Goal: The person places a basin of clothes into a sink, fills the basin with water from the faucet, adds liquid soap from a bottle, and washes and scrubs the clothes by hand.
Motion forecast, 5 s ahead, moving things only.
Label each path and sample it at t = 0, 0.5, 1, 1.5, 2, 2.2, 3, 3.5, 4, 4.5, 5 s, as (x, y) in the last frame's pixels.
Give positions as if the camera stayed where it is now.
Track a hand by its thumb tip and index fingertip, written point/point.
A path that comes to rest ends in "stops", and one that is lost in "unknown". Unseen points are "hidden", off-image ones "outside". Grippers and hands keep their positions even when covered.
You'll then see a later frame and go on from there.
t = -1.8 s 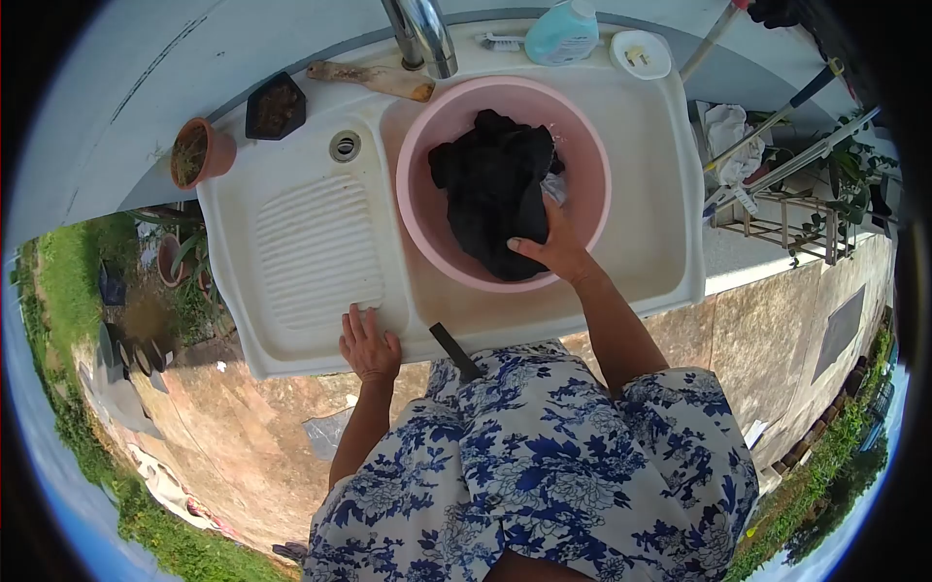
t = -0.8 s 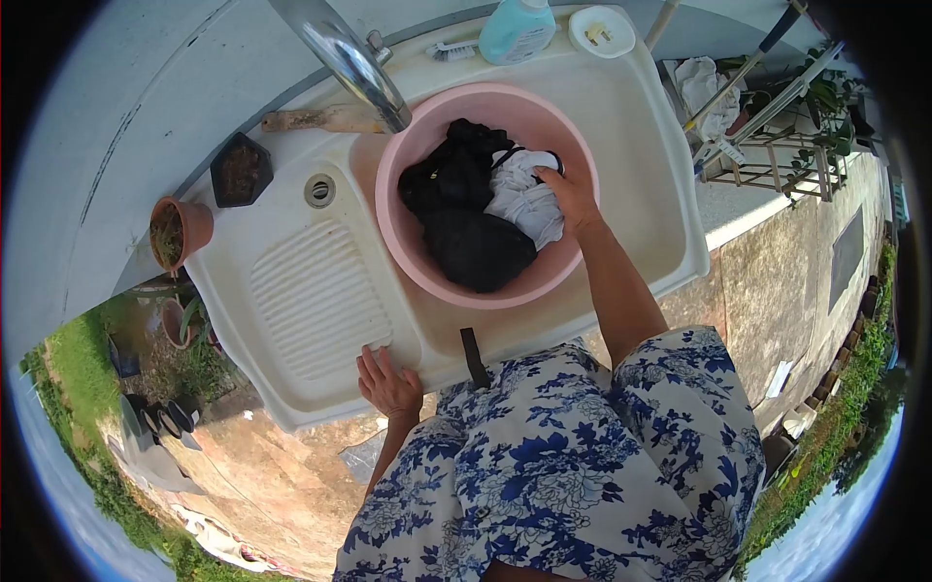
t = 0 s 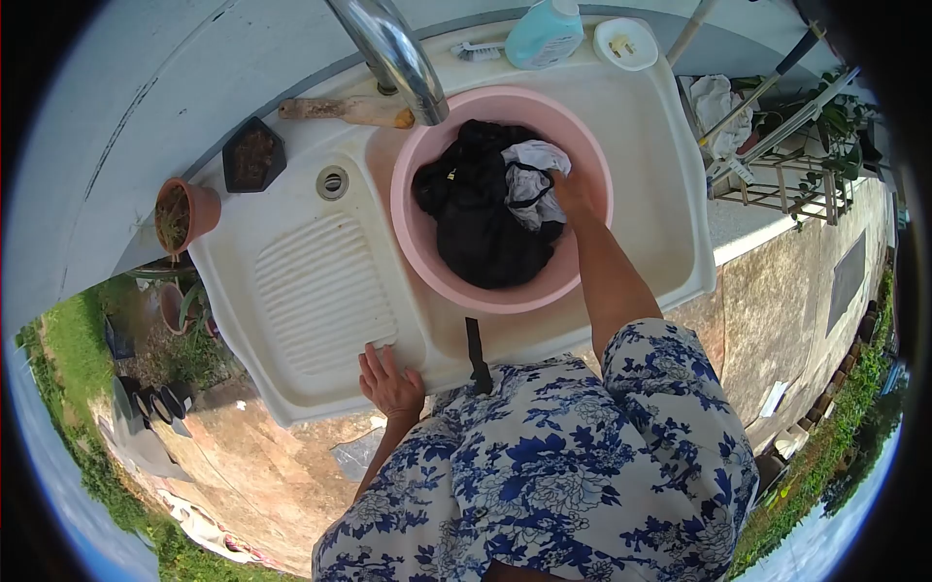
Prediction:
light blue detergent bottle: (545, 35) (545, 35) (540, 37) (552, 47) (582, 182) (527, 229) (522, 245) (480, 266) (494, 258) (496, 246) (508, 236)
small white bottle cap: (565, 6) (565, 6) hidden hidden hidden (537, 196) (547, 212) (500, 211) (512, 212) (531, 222) (549, 211)
white garment: (534, 182) (514, 222) (529, 233) stops
left hand: (407, 370)/(384, 347) (405, 367)/(383, 345) (396, 369)/(368, 355) (394, 338)/(353, 327) (549, 254)/(514, 175) (548, 270)/(515, 192) (525, 285)/(499, 234) (492, 307)/(456, 254) (500, 295)/(468, 244) (518, 279)/(486, 227) (527, 270)/(500, 212)
right hand: (550, 172)/(558, 168) (536, 236)/(537, 210) (554, 17)/outside (569, 40)/(589, 35) (617, 184)/(634, 147) (586, 252)/(600, 202) (545, 254)/(547, 225) (498, 280)/(480, 237) (523, 269)/(498, 232) (562, 253)/(543, 199) (580, 238)/(556, 222)

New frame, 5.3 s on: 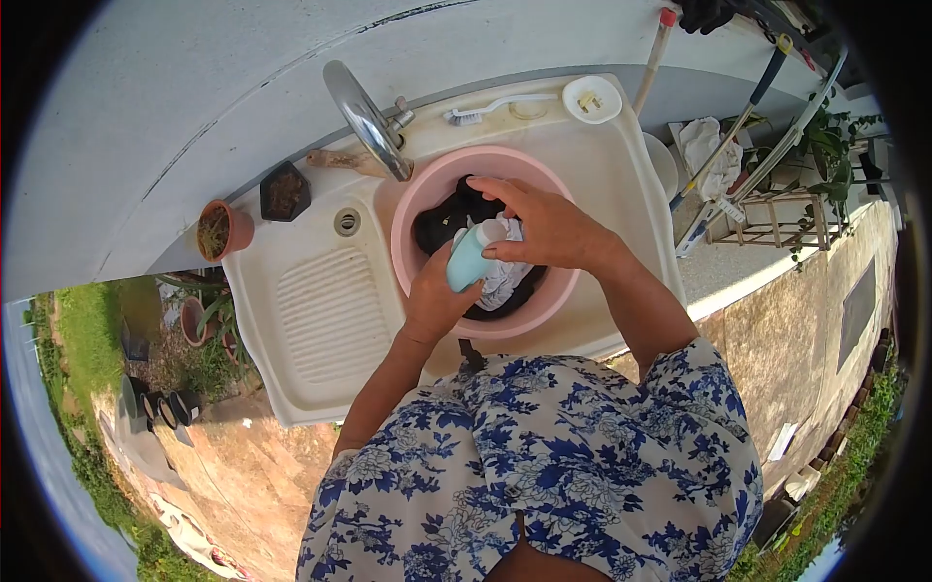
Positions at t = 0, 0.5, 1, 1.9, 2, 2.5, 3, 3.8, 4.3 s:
small white bottle cap: (491, 231) (491, 219) (491, 221) (501, 215) (503, 209) (537, 177) (529, 132) (517, 117) (517, 117)
right hand: (494, 250)/(485, 219) (502, 240)/(478, 221) (497, 239)/(487, 218) (507, 230)/(494, 210) (509, 225)/(492, 211) (538, 185)/(530, 165) (520, 139)/(533, 125) (533, 239)/(517, 240) (514, 243)/(488, 240)

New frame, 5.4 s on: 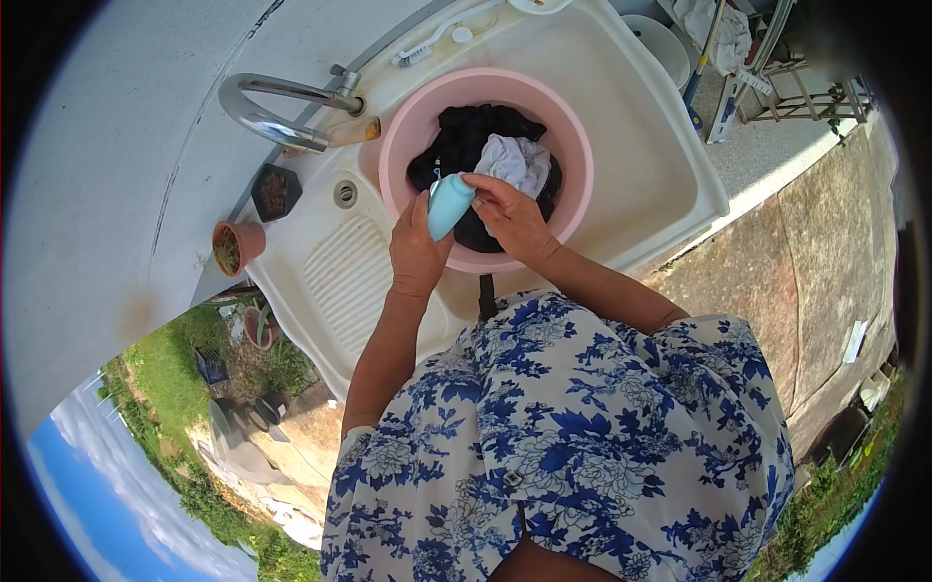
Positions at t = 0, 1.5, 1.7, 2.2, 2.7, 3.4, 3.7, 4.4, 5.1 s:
light blue detergent bottle: (449, 207) (451, 203) (458, 196) (462, 191) (466, 186) (446, 195) (452, 191) (451, 132) (487, 116)
small white bottle cap: (462, 35) (462, 35) (462, 35) (462, 35) (462, 35) (462, 35) (462, 35) (475, 25) (485, 78)
left hand: (446, 227)/(427, 190) (443, 227)/(428, 187) (449, 222)/(437, 180) (453, 215)/(444, 174) (458, 210)/(452, 169) (460, 208)/(435, 176) (458, 208)/(432, 175) (447, 147)/(420, 118) (472, 140)/(445, 96)
right hand: (475, 207)/(466, 178) (492, 241)/(485, 207) (496, 247)/(486, 213) (500, 242)/(488, 216) (500, 242)/(489, 215) (500, 240)/(489, 219) (502, 153)/(498, 139) (473, 38)/(470, 20) (483, 94)/(492, 73)

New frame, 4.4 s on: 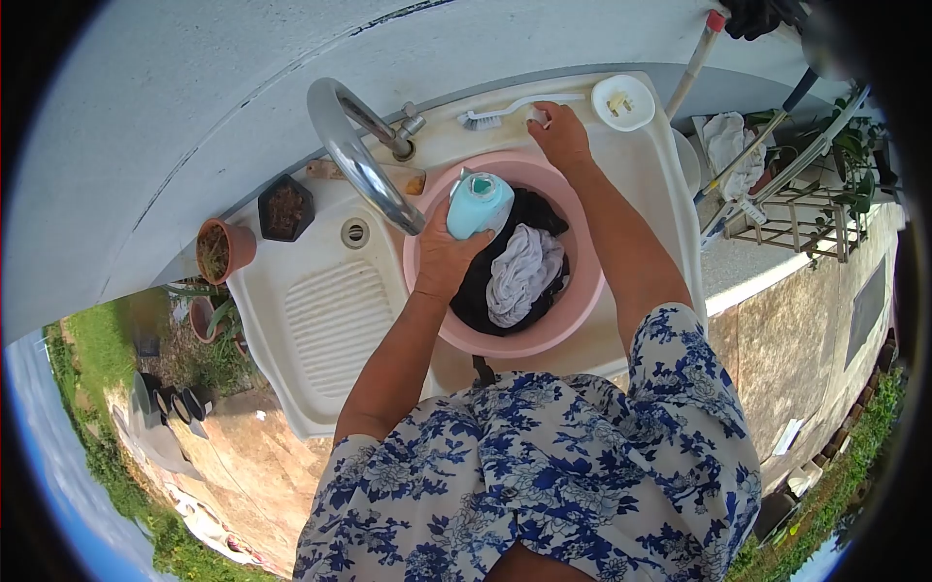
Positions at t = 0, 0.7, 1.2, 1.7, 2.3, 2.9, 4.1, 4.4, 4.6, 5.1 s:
light blue detergent bottle: (479, 207) (516, 203) (516, 212) (528, 168) (532, 114) (523, 111) (509, 107) stops
small white bottle cap: (537, 116) (550, 187) (549, 198) (566, 149) (557, 96) (543, 90) (513, 80) stops
white garment: (523, 274) (523, 274) (523, 274) (523, 274) (523, 274) (523, 274) (533, 236) (531, 237) (526, 242) (533, 236)
black garment: (478, 279) (478, 279) (478, 279) (478, 279) (478, 279) (478, 279) (506, 271) (498, 269) (500, 275) (500, 278)
left hand: (492, 234)/(472, 195) (512, 232)/(502, 184) (513, 244)/(511, 196) (532, 192)/(519, 145) (542, 138)/(526, 99) (517, 158)/(485, 115) (508, 241)/(506, 195) (517, 251)/(532, 216) (528, 232)/(527, 209) (485, 254)/(491, 229)
right hand: (532, 128)/(535, 109) (546, 204)/(557, 186) (555, 213)/(545, 188) (559, 166)/(569, 139) (547, 114)/(558, 84) (533, 107)/(545, 76) (540, 250)/(561, 228) (524, 260)/(541, 240) (535, 242)/(548, 231) (526, 278)/(529, 260)

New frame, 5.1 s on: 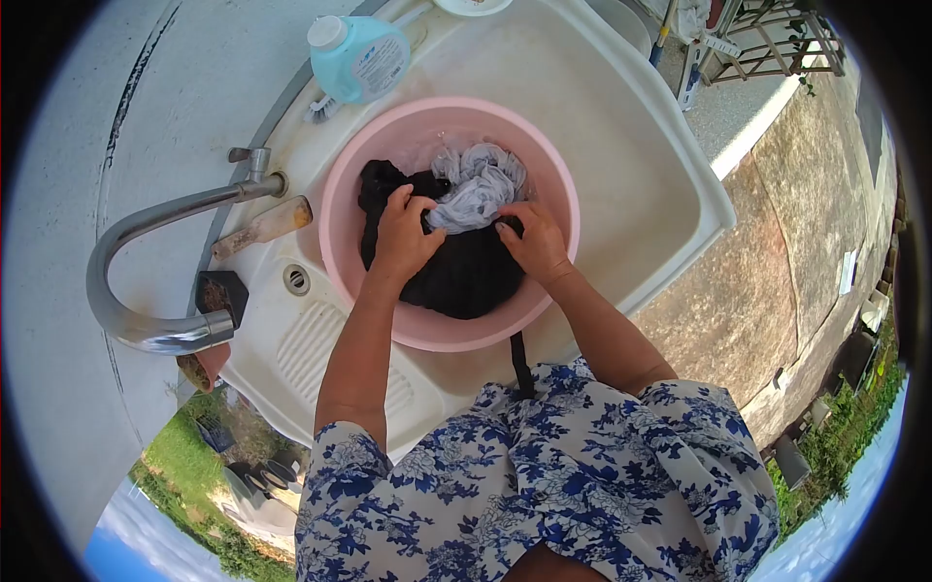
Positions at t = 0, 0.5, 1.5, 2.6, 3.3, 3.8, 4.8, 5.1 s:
white garment: (478, 186) (473, 189) (469, 249) (522, 261) (489, 233) (485, 312) (492, 243) (477, 224)
black garment: (453, 262) (452, 237) (424, 234) (460, 205) (441, 191) (447, 232) (430, 277) (416, 252)
red garment: hidden hidden hidden (454, 163) (440, 139) (435, 261) (402, 231) (409, 272)
left hand: (439, 230)/(431, 200) (464, 173)/(453, 150) (460, 207)/(446, 205) (466, 244)/(444, 226) (453, 166)/(422, 157) (447, 261)/(427, 242) (394, 227)/(418, 219) (408, 279)/(397, 266)
right hand: (499, 235)/(492, 214) (485, 185)/(495, 179) (471, 210)/(481, 204) (475, 248)/(476, 222) (530, 182)/(540, 178) (471, 269)/(479, 234) (479, 205)/(490, 217) (468, 202)/(471, 180)

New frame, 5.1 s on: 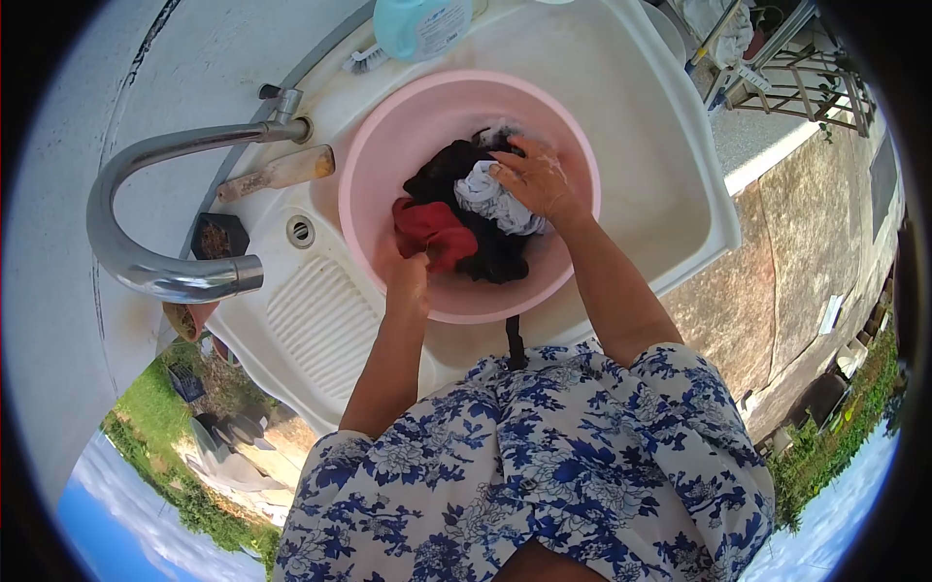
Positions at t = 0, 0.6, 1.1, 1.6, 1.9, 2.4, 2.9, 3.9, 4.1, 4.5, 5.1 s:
white garment: (499, 196) (486, 195) (477, 195) (514, 182) (477, 196) (470, 234) (461, 219) (477, 239) (443, 265) (466, 277) (448, 204)
black garment: (466, 211) (488, 192) (500, 246) (474, 285) stops
red garment: (433, 231) (413, 172) (443, 243) (402, 280) (402, 280) (402, 280) (402, 280) (402, 280) (402, 280) (402, 280) hidden
left hand: (424, 239)/(412, 225) (473, 151)/(462, 149) (428, 185)/(433, 185) (479, 201)/(466, 182) (362, 230)/(358, 215) (423, 267)/(399, 251) (401, 250)/(400, 234) (447, 190)/(436, 179) (452, 224)/(445, 228) (425, 206)/(414, 214) (458, 238)/(416, 220)
right hand: (495, 174)/(500, 154) (485, 157)/(487, 152) (513, 177)/(530, 171) (550, 172)/(535, 169) (591, 169)/(589, 159) (528, 223)/(535, 211) (530, 147)/(497, 147) (468, 196)/(454, 204) (465, 209)/(456, 224) (473, 229)/(456, 238) (495, 191)/(509, 169)

